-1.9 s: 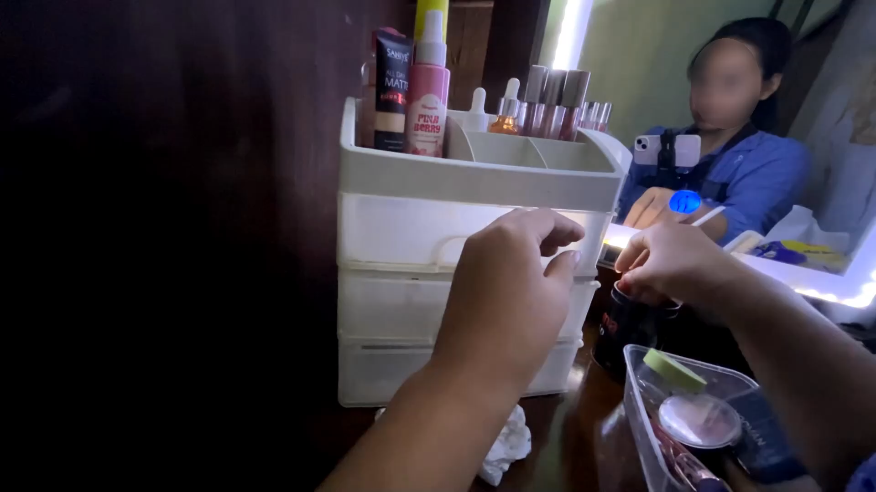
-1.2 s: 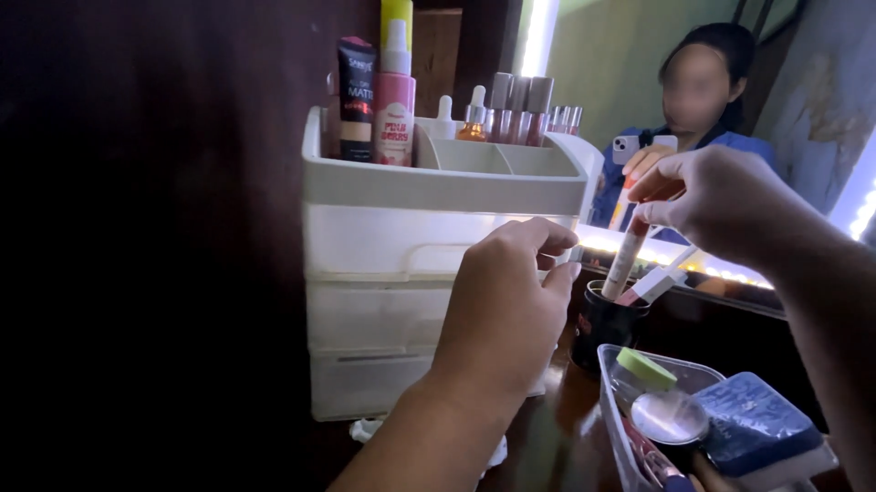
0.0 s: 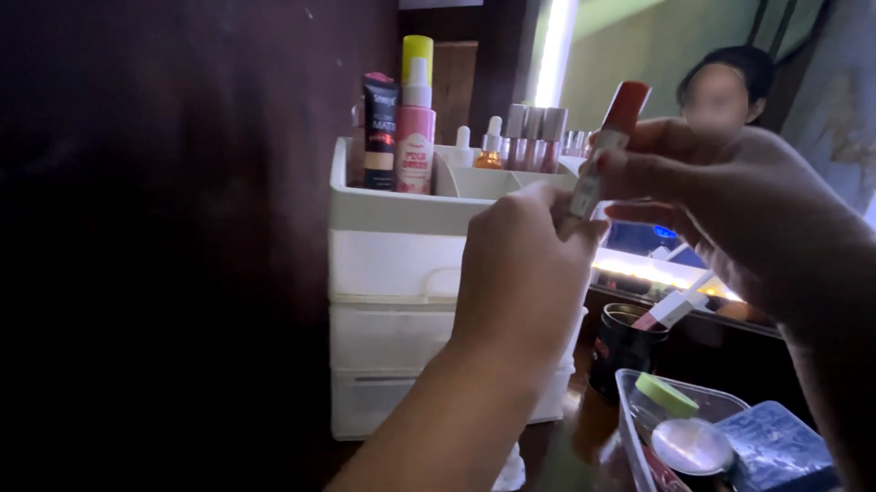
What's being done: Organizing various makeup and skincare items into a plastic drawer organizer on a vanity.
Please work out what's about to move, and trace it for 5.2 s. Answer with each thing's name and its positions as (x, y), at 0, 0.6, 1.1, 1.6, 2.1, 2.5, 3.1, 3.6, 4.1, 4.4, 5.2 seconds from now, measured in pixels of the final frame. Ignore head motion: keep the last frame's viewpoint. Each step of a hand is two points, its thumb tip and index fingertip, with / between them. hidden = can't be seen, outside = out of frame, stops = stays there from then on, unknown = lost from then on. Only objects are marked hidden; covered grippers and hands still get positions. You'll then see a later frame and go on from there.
cream lip tint tube with red cap: (606, 150) (553, 103) (540, 125) (530, 133) (534, 134) (528, 135) (524, 133) (537, 136) stops
square lip gloss with white cap: (657, 316) (657, 316) (657, 316) (657, 316) (657, 316) (657, 316) (657, 316) (657, 316) (657, 316) (654, 315) (661, 290)
left hand: (601, 218)/(587, 209) (522, 202)/(512, 165) (513, 191)/(507, 173) (512, 192)/(507, 187) (512, 195)/(507, 188) (506, 191)/(505, 195) (505, 187)/(504, 194) (523, 198)/(525, 192) (603, 264)/(605, 232) (625, 308)/(625, 295) (626, 296)/(621, 287)
right hand: (618, 164)/(595, 161) (566, 94)/(573, 87) (540, 137)/(556, 128) (523, 148)/(552, 145) (523, 154)/(562, 153) (521, 153)/(550, 152) (515, 155)/(557, 150) (610, 198)/(634, 203) (659, 290)/(683, 276) (663, 305)/(689, 301) (688, 252)/(703, 256)

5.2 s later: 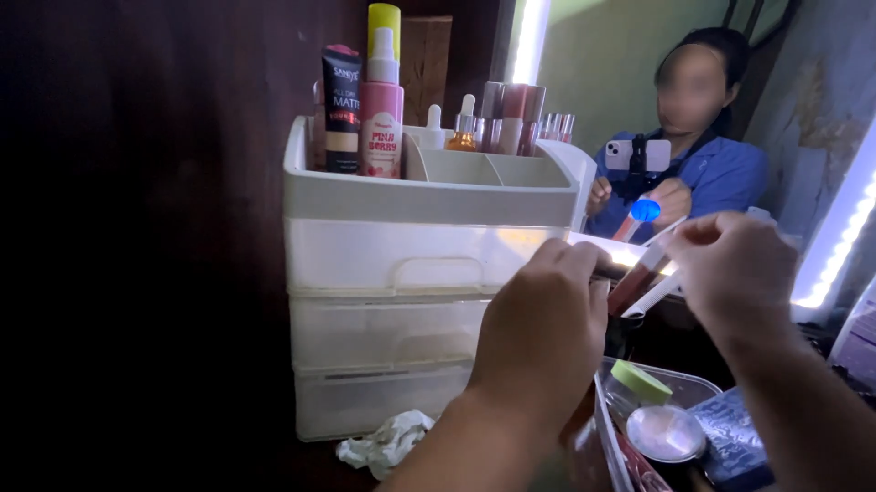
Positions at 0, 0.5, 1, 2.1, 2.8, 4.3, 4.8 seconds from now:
square lip gloss with white cap: (639, 276) (601, 162) (511, 57) (493, 114) hidden (491, 98) (491, 98)
dark red lip gloss with rose-gold cap: (643, 469) (643, 469) hidden hidden hidden (728, 391) (668, 186)
left hand: (604, 284)/(599, 275) (619, 135)/(593, 100) (555, 46)/(533, 34) (496, 108)/(480, 90) (500, 84)/(493, 48) (725, 416)/(710, 364) (644, 250)/(630, 226)
right hand: (665, 236)/(680, 240) (666, 85)/(661, 67) (562, 54)/(565, 26) (590, 153)/(589, 141) (663, 243)/(659, 238) (700, 373)/(704, 351) (648, 226)/(660, 188)

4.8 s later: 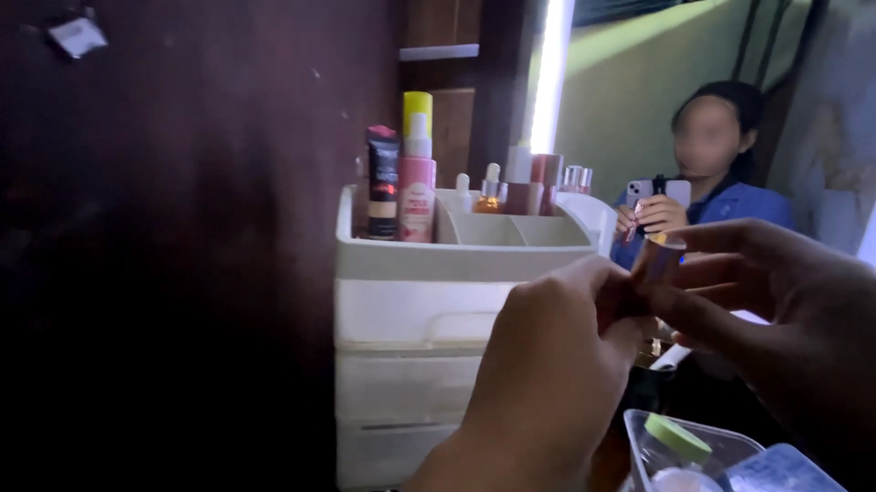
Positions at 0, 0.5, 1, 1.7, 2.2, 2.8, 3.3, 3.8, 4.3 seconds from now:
dark red lip gloss with rose-gold cap: (652, 280) (554, 239) (532, 203) (560, 164) (545, 178) (544, 185) (543, 187) (551, 189) (551, 189)
left hand: (649, 322)/(636, 299) (578, 248)/(566, 232) (542, 208)/(534, 185) (510, 224)/(508, 216) (507, 225)/(509, 217) (508, 229)/(510, 222) (512, 235)/(514, 234) (519, 242)/(515, 229) (659, 439)/(648, 409)
right hand: (658, 295)/(669, 258) (588, 237)/(579, 245) (546, 255)/(544, 238) (557, 186)/(567, 169) (547, 201)/(551, 192) (544, 209)/(554, 206) (540, 212)/(555, 204) (635, 239)/(647, 239) (809, 435)/(814, 415)

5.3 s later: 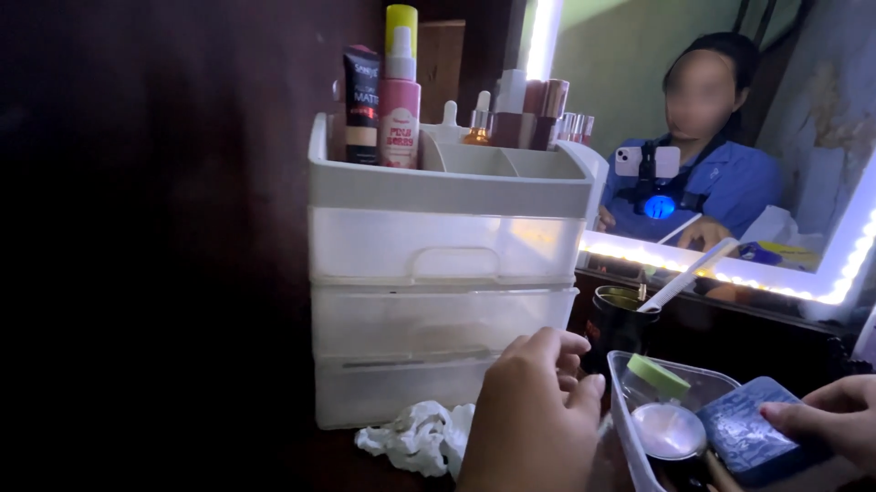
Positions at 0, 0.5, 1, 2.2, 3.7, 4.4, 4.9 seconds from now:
blue square powder compact: (761, 432) (719, 400) (616, 322) (623, 294) (501, 384) (669, 431) (455, 202)
translucent plastic drawer: (446, 247) (446, 247) (429, 247) (424, 246) (407, 301) (487, 338) (516, 342)
left hand: (597, 379)/(579, 350) (526, 318)/(496, 298) (480, 269)/(495, 279) (477, 247)/(484, 247) (342, 148)/(336, 183) (361, 139)/(349, 201) (385, 134)/(391, 190)

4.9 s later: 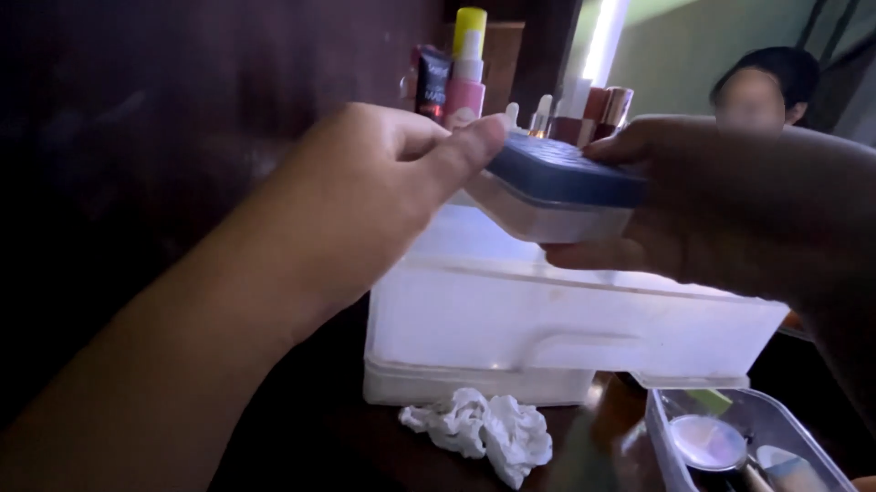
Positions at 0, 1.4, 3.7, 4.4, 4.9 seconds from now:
blue square powder compact: (558, 187) (456, 257) stops
left hand: (491, 126)/(480, 177) (428, 233)/(409, 240) (742, 351)/(786, 300) (751, 316)/(769, 251) (742, 339)/(642, 186)
right hand: (609, 140)/(556, 161) (471, 240)/(474, 261) unknown

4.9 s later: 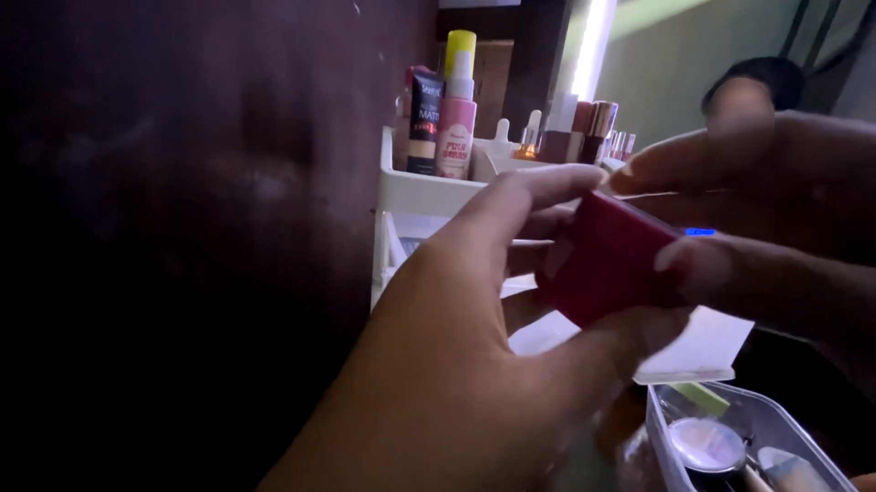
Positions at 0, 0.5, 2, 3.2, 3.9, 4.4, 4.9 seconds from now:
round red jar: (612, 260) (596, 238) (534, 269) (509, 269) stops
left hand: (684, 322)/(611, 199) (689, 327)/(609, 186) (470, 291)/(472, 250) (454, 306)/(462, 252) outside (793, 479)/(778, 438) (719, 419)/(700, 396)
right hand: (673, 265)/(662, 174) (660, 294)/(655, 190) (525, 290)/(549, 267) (560, 284)/(545, 256) (874, 358)/(854, 314) (747, 423)/(779, 403) (704, 409)/(728, 401)

